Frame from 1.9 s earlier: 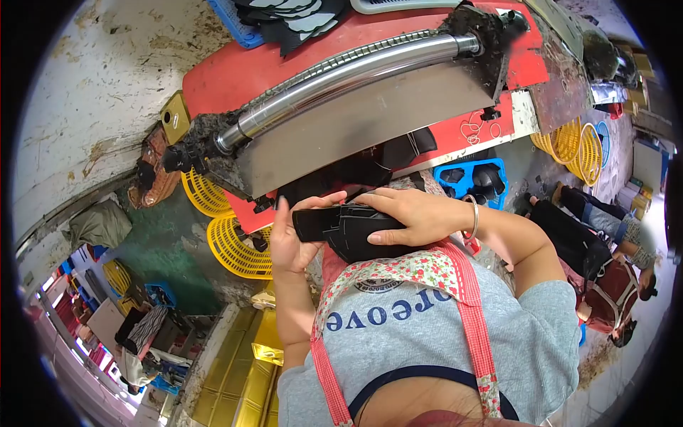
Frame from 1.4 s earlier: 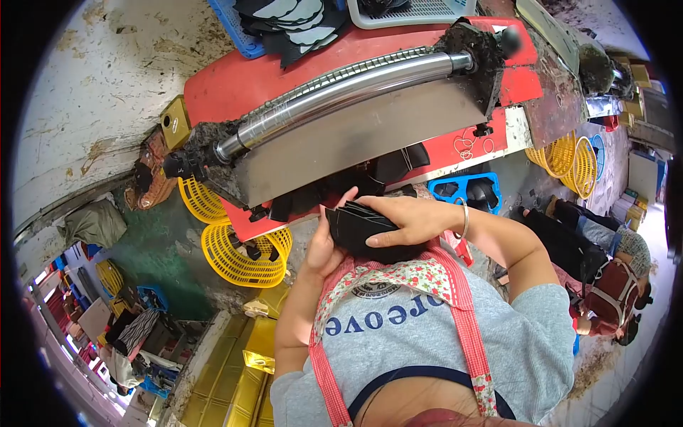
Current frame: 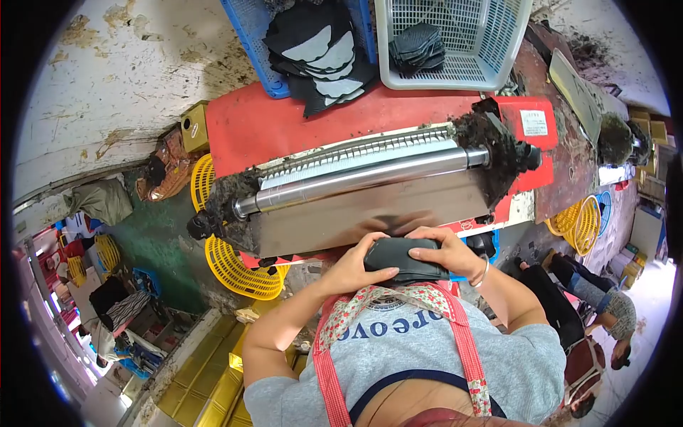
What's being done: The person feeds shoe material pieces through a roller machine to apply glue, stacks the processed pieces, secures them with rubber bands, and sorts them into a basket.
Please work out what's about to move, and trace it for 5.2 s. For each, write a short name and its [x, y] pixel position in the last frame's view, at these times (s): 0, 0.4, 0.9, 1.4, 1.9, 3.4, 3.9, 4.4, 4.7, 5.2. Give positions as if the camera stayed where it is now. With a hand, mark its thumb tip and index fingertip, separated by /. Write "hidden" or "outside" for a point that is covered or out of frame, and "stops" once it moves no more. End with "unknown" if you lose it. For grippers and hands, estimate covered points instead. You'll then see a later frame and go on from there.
stack of black leather shoe pieces: [403, 259] [404, 243] [404, 221] [413, 226] [411, 226] [404, 215] [408, 218] [400, 217] stops
stack of glued black shoe pieces: hidden hidden hidden [378, 158] [391, 126] stops
left hand: [397, 274]/[387, 238] [404, 198]/[389, 157] [391, 146]/[383, 152] [413, 139]/[400, 149] [399, 114]/[396, 122] [396, 98]/[399, 115] [395, 97]/[397, 114] stops
right hand: [413, 255]/[404, 243] [418, 242]/[412, 230] [426, 233]/[417, 218] [423, 212]/[430, 215] [423, 211]/[429, 213] [419, 211]/[429, 206] [419, 197]/[429, 205] [417, 211]/[426, 206] stops

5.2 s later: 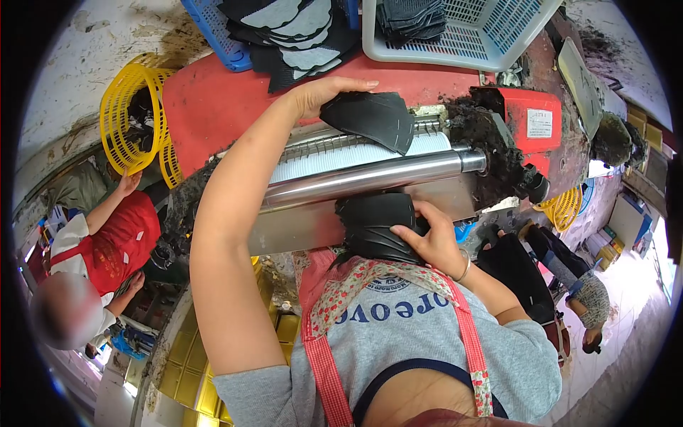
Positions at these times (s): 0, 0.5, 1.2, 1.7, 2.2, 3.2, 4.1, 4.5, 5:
stack of black leather shoe pieces: [380, 227] [377, 234] [402, 226] [388, 239] [392, 280] [413, 229] [418, 219] [419, 216] [411, 213]
stack of glued black shoe pieces: [372, 118] [373, 120] [371, 120] [358, 126] [356, 130] [389, 119] [400, 115] [399, 109] [392, 98]
left hand: [374, 82]/[378, 99] [375, 93]/[375, 103] [370, 94]/[378, 103] [376, 102]/[372, 106] [371, 134]/[364, 99] [398, 80]/[396, 101] [405, 67]/[403, 95] [400, 63]/[399, 90] [388, 50]/[392, 79]
right hand: [396, 226]/[410, 212] [394, 238]/[409, 234] [422, 214]/[424, 216] [424, 262]/[422, 246] [394, 290]/[393, 277] [426, 219]/[427, 212] [429, 216]/[436, 206] [431, 225]/[437, 207] [424, 210]/[433, 203]

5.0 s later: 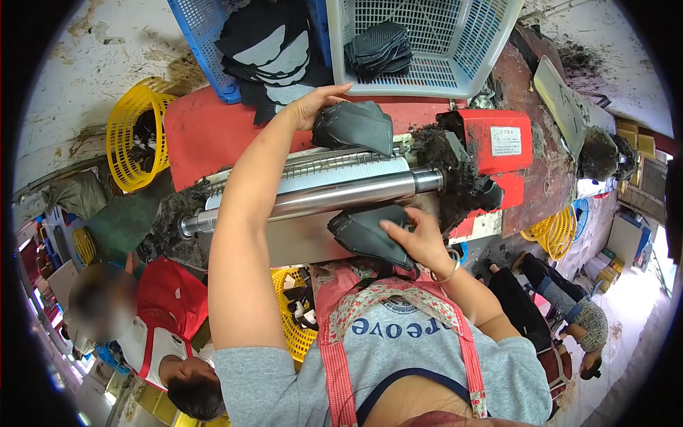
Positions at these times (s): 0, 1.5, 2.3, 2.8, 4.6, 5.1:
stack of glued black shoe pieces: [355, 127] [362, 130] [358, 130] [352, 131] [438, 69] [438, 64]
left hand: [350, 83]/[356, 111] [358, 82]/[361, 110] [355, 82]/[358, 108] [350, 82]/[354, 110] [472, 55]/[470, 50] [274, 294]/[273, 292]
right hand: [382, 230]/[394, 224] [387, 228]/[394, 225] [383, 231]/[391, 225] [382, 249]/[390, 243] [416, 269]/[415, 266] [356, 270]/[353, 263]

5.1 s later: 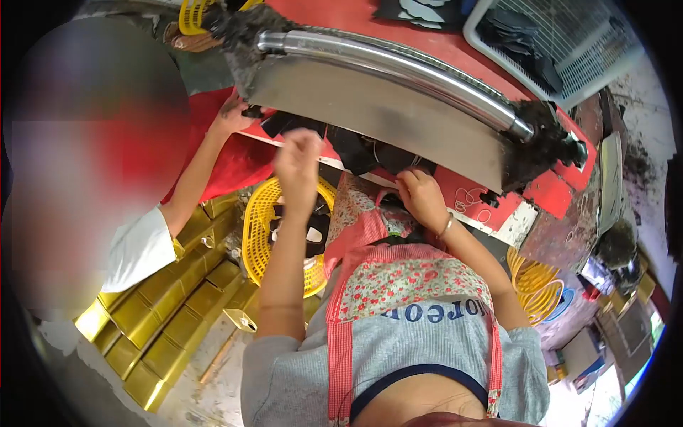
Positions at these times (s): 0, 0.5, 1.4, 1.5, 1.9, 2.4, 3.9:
large rubber-banded bundle of dark pieces: [397, 160] [420, 167] [458, 190] stops
small rubber-banded bundle of black pieces: [357, 155] [357, 155] [328, 151] [339, 163] [499, 209] [503, 214] [503, 214]
thick stack of black leather pieces: hidden [372, 159] [313, 198] [319, 201] [333, 195] [325, 198] [394, 176]
thin stack of black leather pieces: hidden [297, 131] [297, 131] [297, 131] [297, 131] [297, 131] [440, 233]
left hand: [319, 140]/[316, 140] [371, 146]/[348, 147] [316, 218]/[313, 192] [318, 217]/[317, 191] [327, 214]/[328, 188] [327, 216]/[325, 190] [385, 193]/[387, 170]
right hand: [400, 184]/[403, 174] [423, 189]/[445, 160] [323, 153]/[326, 138] [343, 164]/[350, 154] [506, 220]/[507, 219] [315, 168]/[312, 157] [441, 231]/[442, 222]

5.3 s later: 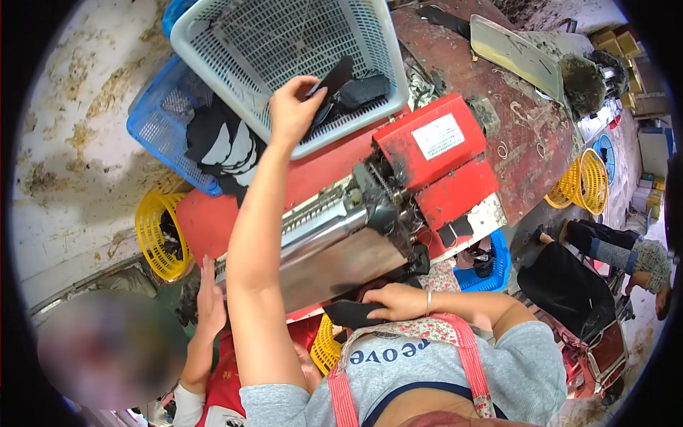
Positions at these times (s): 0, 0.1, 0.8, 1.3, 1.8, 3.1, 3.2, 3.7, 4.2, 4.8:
thick stack of black leather pieces: hidden hidden hidden hidden hidden [365, 287] [358, 295] [363, 331] [374, 333] [373, 334]
thin stack of black leather pieces: [354, 314] [357, 310] [358, 311] [360, 306] [370, 304] [398, 300] [407, 298] [407, 322] [409, 318] [403, 306]
single black leather piece: [332, 82] [369, 68] [337, 100] [365, 79] hidden hidden hidden hidden hidden hidden
left hand: [324, 89]/[319, 81] [353, 78]/[353, 68] [322, 110]/[318, 102] [349, 86]/[349, 73] [382, 92]/[367, 84] [374, 301]/[358, 286] [371, 309]/[358, 296] [368, 336]/[359, 318] [376, 338]/[369, 323] [372, 338]/[373, 323]
right hand: [371, 320]/[367, 308] [373, 317]/[369, 304] [373, 320]/[366, 305] [374, 318]/[367, 302] [387, 314]/[371, 299] [412, 307]/[406, 299] [421, 305]/[411, 299] [426, 326]/[411, 318] [426, 318]/[415, 314] [422, 317]/[411, 313]

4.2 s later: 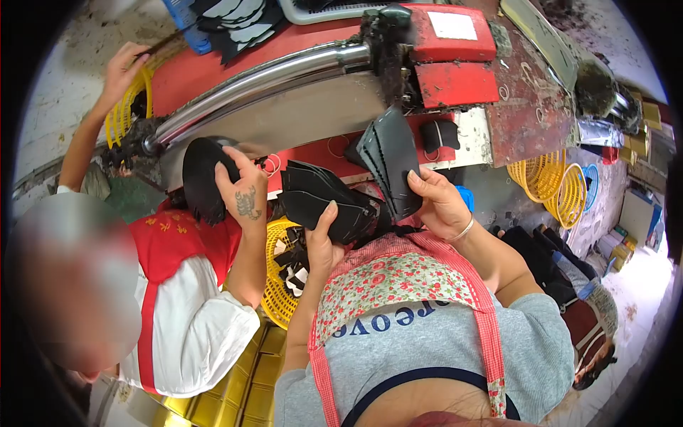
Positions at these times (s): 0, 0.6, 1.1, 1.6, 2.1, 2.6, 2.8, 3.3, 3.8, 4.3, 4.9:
large rubber-banded bundle of dark pieces: [356, 152] [356, 152] [356, 152] [356, 152] [356, 152] [356, 152] [356, 152] [395, 147] [430, 137] stops
thick stack of black leather pieces: [333, 203] [326, 204] [331, 186] [332, 175] [343, 172] [354, 171] [335, 193] [330, 185] [337, 157] [327, 163] [337, 150]
thin stack of black leather pieces: [391, 162] [391, 135] [335, 203] [327, 203] [330, 203] [335, 197] [324, 209] [328, 192] [339, 163] [332, 169] [334, 181]
left hand: [335, 207]/[330, 190] [329, 206]/[335, 191] [327, 197]/[341, 183] [310, 188]/[326, 171] [282, 172]/[293, 151] [316, 184]/[332, 166] [316, 197]/[330, 180] [320, 184]/[328, 177] [342, 154]/[348, 147] [333, 166]/[341, 159] [321, 187]/[296, 175]
right hand: [411, 175]/[395, 172] [409, 162]/[394, 160] [367, 202]/[365, 184] [388, 211]/[383, 200] [396, 211]/[398, 204] [424, 219]/[431, 209] [410, 203]/[406, 191] [409, 152]/[398, 133] [365, 171]/[365, 156] [349, 168]/[351, 153] [355, 187]/[349, 166]

